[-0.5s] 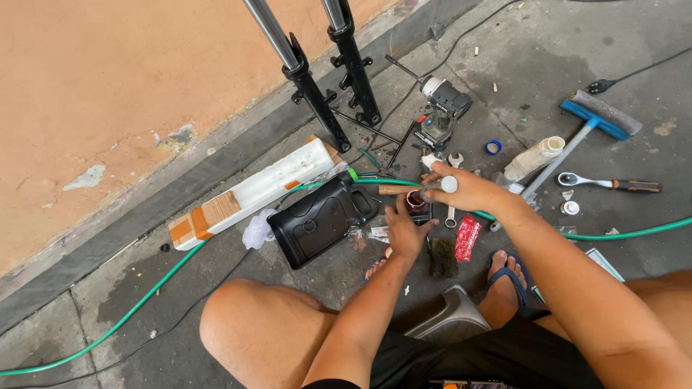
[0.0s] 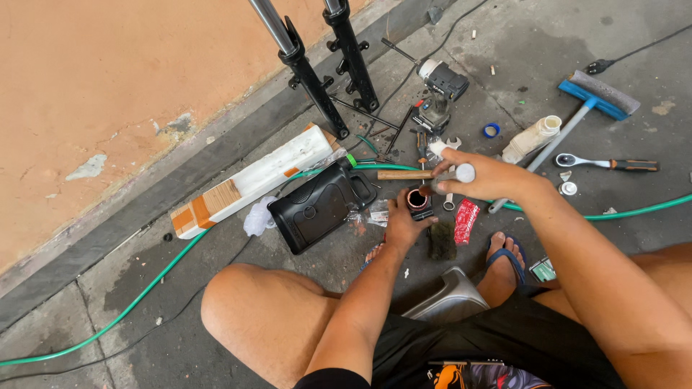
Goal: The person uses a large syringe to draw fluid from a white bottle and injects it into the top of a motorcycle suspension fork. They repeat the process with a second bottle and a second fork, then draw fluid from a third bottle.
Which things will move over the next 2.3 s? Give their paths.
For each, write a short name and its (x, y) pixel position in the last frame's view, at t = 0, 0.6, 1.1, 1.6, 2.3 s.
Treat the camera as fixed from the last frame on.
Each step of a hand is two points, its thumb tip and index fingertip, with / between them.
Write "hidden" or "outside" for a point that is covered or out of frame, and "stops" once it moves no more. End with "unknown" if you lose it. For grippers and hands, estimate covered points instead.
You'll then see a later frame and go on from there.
large clear syringe: (451, 176) (474, 169) (477, 174) (476, 174) (484, 160)
left hand: (437, 220)/(408, 189) (395, 187)/(393, 178) (403, 194)/(400, 185) (405, 199)/(402, 188) (418, 190)/(416, 184)
right hand: (437, 191)/(435, 157) (468, 182)/(464, 154) (462, 185)/(475, 171) (451, 188)/(465, 149) (477, 165)/(477, 134)

